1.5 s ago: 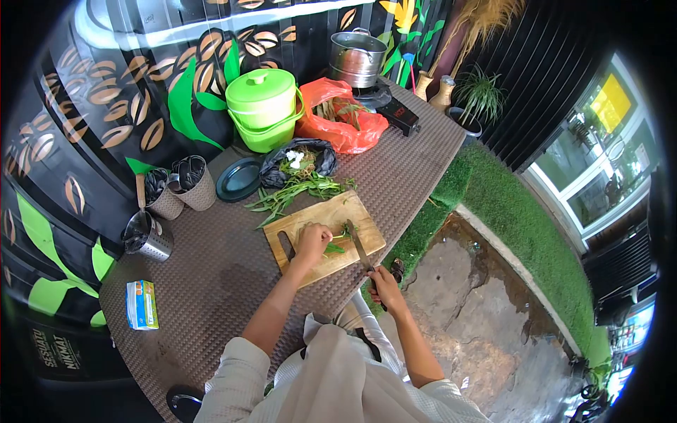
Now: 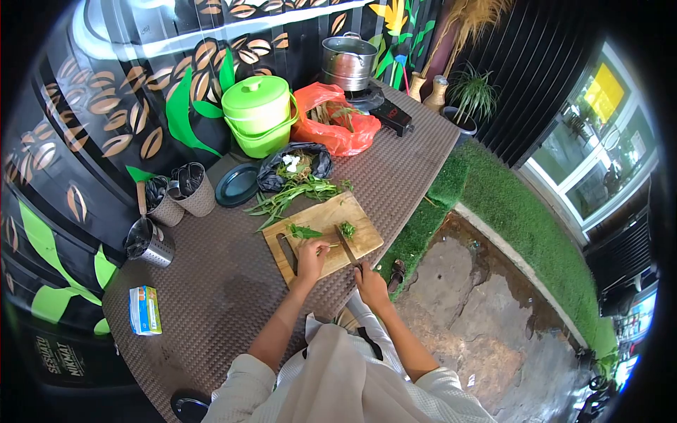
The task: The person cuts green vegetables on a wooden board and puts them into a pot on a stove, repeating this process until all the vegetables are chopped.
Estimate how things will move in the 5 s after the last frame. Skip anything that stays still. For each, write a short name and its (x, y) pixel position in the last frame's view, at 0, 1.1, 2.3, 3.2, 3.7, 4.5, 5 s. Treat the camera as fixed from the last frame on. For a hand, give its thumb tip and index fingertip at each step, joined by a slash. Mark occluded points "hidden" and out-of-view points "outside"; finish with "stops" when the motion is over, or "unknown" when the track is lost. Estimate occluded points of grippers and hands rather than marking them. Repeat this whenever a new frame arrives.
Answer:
kitchen knife: (350, 253) (342, 241) (337, 241) (340, 240) (338, 242) (336, 243) (338, 237)
right hand: (357, 267)/(363, 264) (346, 257)/(355, 255) (339, 256)/(348, 255) (344, 254)/(353, 252) (340, 257)/(349, 256) (337, 258)/(347, 256) (342, 252)/(353, 250)

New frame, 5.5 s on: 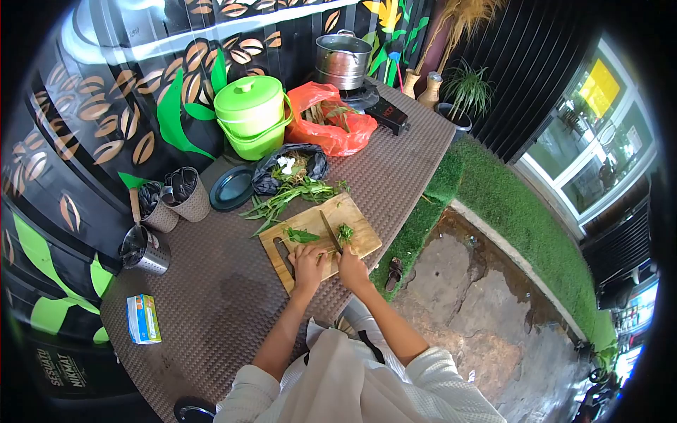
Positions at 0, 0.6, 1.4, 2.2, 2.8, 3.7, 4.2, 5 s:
right hand: (337, 253)/(346, 249) (335, 263)/(346, 257) (334, 257)/(342, 255) (330, 261)/(341, 257) (339, 255)/(348, 253) (335, 261)/(345, 253) (335, 258)/(343, 250) (329, 262)/(339, 262)

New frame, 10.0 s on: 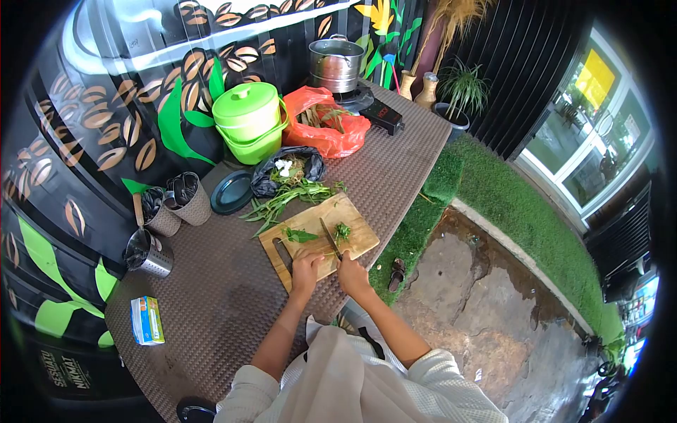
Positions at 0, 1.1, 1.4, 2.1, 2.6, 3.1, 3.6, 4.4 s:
left hand: (321, 256)/(322, 253) (320, 254)/(321, 252) (320, 254)/(321, 251) (319, 254)/(320, 251) (327, 251)/(327, 247) (326, 250)/(325, 248) (327, 250)/(326, 247) (325, 253)/(318, 239)

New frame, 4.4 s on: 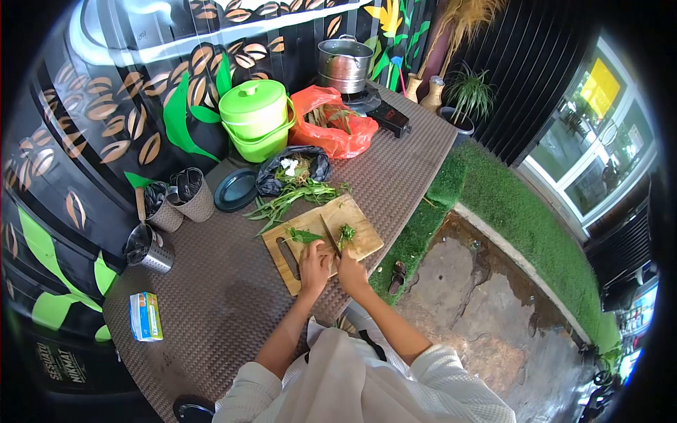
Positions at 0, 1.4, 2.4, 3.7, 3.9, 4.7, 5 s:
green sprig with broad leaf: (305, 237) (305, 237) (305, 237) (295, 234) (287, 239) (315, 251) (314, 256)
left hand: (329, 255)/(322, 240) (328, 252)/(321, 246) (329, 252)/(323, 251) (278, 234)/(276, 233) (265, 228)/(265, 227) (324, 250)/(321, 236) (317, 256)/(314, 247)
right hand: (337, 258)/(348, 254) (335, 261)/(344, 257) (337, 263)/(348, 261) (338, 268)/(347, 269) (336, 270)/(344, 271) (344, 263)/(353, 263) (344, 261)/(353, 260)

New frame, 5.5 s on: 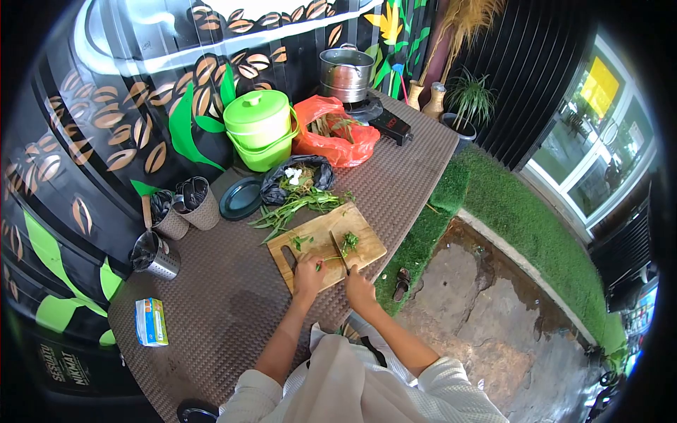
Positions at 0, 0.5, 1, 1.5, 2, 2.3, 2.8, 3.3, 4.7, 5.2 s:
kitchen knife: (341, 255) (339, 255) (338, 249) (338, 250) (336, 255) (337, 256) (335, 250) (333, 260) (326, 256) (334, 252)
right hand: (345, 274)/(355, 271) (341, 270)/(350, 264) (341, 263)/(349, 259) (340, 264)/(350, 257) (343, 271)/(350, 268) (342, 274)/(350, 269) (334, 265)/(345, 261) (336, 278)/(344, 274) (329, 273)/(339, 268) (338, 268)/(348, 266)

